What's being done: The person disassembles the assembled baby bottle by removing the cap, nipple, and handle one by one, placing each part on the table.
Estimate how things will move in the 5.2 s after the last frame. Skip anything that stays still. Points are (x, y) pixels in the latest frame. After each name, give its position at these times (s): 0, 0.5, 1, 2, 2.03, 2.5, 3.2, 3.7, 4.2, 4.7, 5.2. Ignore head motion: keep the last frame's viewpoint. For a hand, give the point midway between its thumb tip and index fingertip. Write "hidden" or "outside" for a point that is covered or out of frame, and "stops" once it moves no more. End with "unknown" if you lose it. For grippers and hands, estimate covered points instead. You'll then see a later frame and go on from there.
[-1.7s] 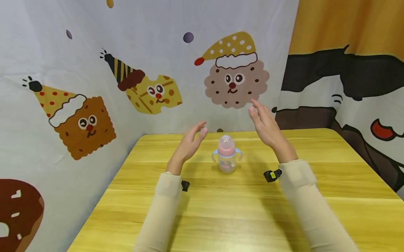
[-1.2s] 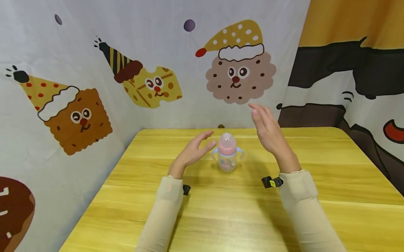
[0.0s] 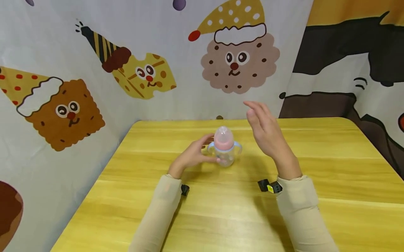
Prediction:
clear baby bottle body: (225, 157) (225, 156) (224, 156) (219, 139) (221, 140) (222, 141) (217, 138) (218, 137) (219, 134) stops
clear dome bottle cap: (223, 134) (223, 134) (223, 134) (219, 114) (220, 114) (225, 116) (236, 114) (240, 116) (244, 113) stops
pink nipple ring with straw: (223, 143) (224, 143) (224, 143) (219, 126) (220, 127) (223, 127) (229, 121) (231, 122) (233, 120) stops
light blue bottle handle ring: (224, 150) (224, 149) (224, 149) (219, 134) (220, 134) (221, 134) (222, 128) (224, 127) (227, 126) stops
left hand: (219, 147) (222, 148) (225, 149) (224, 132) (224, 132) (227, 134) (221, 131) (222, 134) (225, 136) stops
right hand: (247, 106) (246, 106) (243, 107) (234, 111) (234, 112) (231, 117) (234, 115) (238, 115) (241, 113) (243, 112) (244, 112)

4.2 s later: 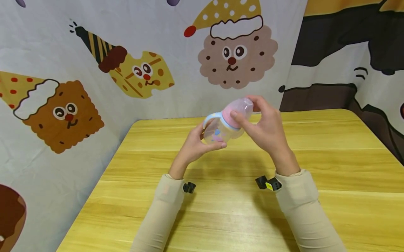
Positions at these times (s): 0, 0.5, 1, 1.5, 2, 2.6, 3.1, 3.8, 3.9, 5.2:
clear baby bottle body: (218, 131) (217, 130) (217, 130) (218, 131) (215, 130) (208, 125) (201, 122) (196, 119) stops
clear dome bottle cap: (242, 109) (244, 108) (245, 108) (249, 106) (257, 102) (265, 97) (267, 103) (262, 121) (263, 123) (261, 135)
pink nipple ring with straw: (232, 116) (233, 115) (234, 116) (235, 117) (232, 116) (223, 110) (215, 105) (207, 100) stops
light blue bottle handle ring: (225, 122) (226, 122) (227, 121) (228, 123) (225, 123) (216, 118) (209, 114) (202, 109) stops
left hand: (224, 132) (223, 134) (221, 134) (224, 135) (219, 133) (210, 127) (204, 126) (197, 120) stops
right hand: (239, 108) (241, 107) (243, 107) (247, 104) (254, 99) (263, 96) (266, 100) (262, 118) (263, 120) (262, 131)

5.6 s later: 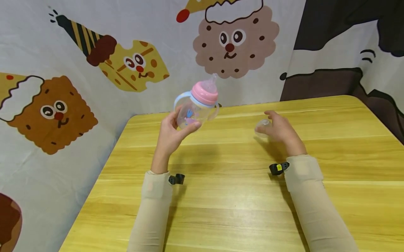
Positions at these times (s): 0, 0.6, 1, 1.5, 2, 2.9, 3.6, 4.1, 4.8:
clear baby bottle body: (193, 113) (197, 117) (207, 120) (215, 124) (220, 127) (219, 130) (219, 134) (219, 137) (218, 129)
pink nipple ring with straw: (205, 92) (212, 97) (225, 103) (234, 109) (242, 113) (242, 114) (244, 117) (246, 122) (242, 115)
light blue bottle handle ring: (200, 102) (206, 106) (217, 111) (226, 116) (233, 120) (233, 122) (232, 124) (233, 129) (230, 120)
left hand: (196, 115) (201, 117) (210, 122) (219, 127) (224, 130) (224, 133) (224, 135) (224, 139) (223, 132)
right hand: (262, 119) (264, 99) (262, 89) (254, 91) (242, 104) (241, 118) (240, 121) (243, 126) (249, 109)

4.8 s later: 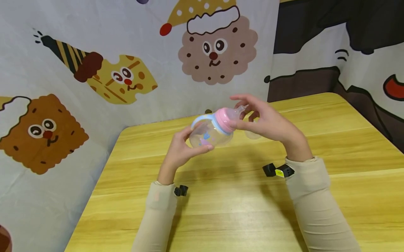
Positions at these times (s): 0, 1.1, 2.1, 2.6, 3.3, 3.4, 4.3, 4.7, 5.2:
clear baby bottle body: (206, 134) (206, 133) (204, 138) (205, 138) (207, 137) (207, 137) (207, 138) (206, 137) (195, 130)
pink nipple ring with straw: (227, 119) (230, 121) (232, 124) (231, 125) (238, 115) (239, 115) (240, 105) (244, 99) (244, 103)
light blue bottle handle ring: (217, 125) (221, 124) (221, 130) (221, 130) (220, 129) (220, 130) (219, 131) (217, 130) (205, 122)
left hand: (211, 136) (209, 133) (209, 140) (208, 140) (208, 139) (208, 139) (207, 140) (206, 140) (195, 132)
right hand: (233, 112) (230, 120) (231, 127) (231, 127) (239, 116) (240, 117) (241, 108) (245, 101) (245, 107)

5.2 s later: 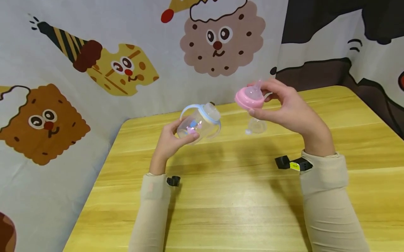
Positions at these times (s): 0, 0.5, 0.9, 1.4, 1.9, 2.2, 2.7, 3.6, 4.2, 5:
clear baby bottle body: (197, 124) (196, 122) (196, 121) (197, 122) (195, 122) (188, 119) stops
pink nipple ring with straw: (250, 97) (242, 108) (239, 114) (240, 117) (236, 115) (229, 116) (229, 116) (233, 119) (232, 122) (229, 125)
light blue bottle handle ring: (208, 115) (207, 114) (206, 113) (208, 114) (206, 113) (200, 110) stops
left hand: (197, 126) (196, 125) (195, 124) (197, 125) (193, 124) (188, 124) stops
right hand: (251, 101) (246, 113) (243, 120) (242, 122) (240, 119) (239, 118) (237, 117) (240, 123) (240, 122) (232, 106)

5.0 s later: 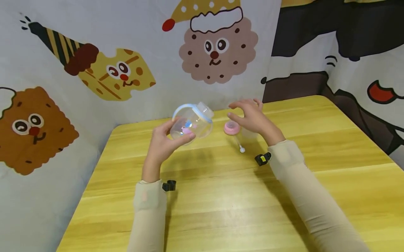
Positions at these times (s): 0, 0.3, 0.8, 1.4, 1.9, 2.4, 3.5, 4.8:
light blue bottle handle ring: (201, 114) (201, 113) (199, 111) (197, 109) (198, 106) (207, 95) (242, 70) (213, 100)
left hand: (191, 128) (191, 127) (189, 126) (188, 123) (187, 123) (189, 123) (185, 123) (184, 121)
right hand: (230, 112) (227, 112) (224, 114) (206, 127) (210, 123) (218, 116) (244, 97) (225, 115)

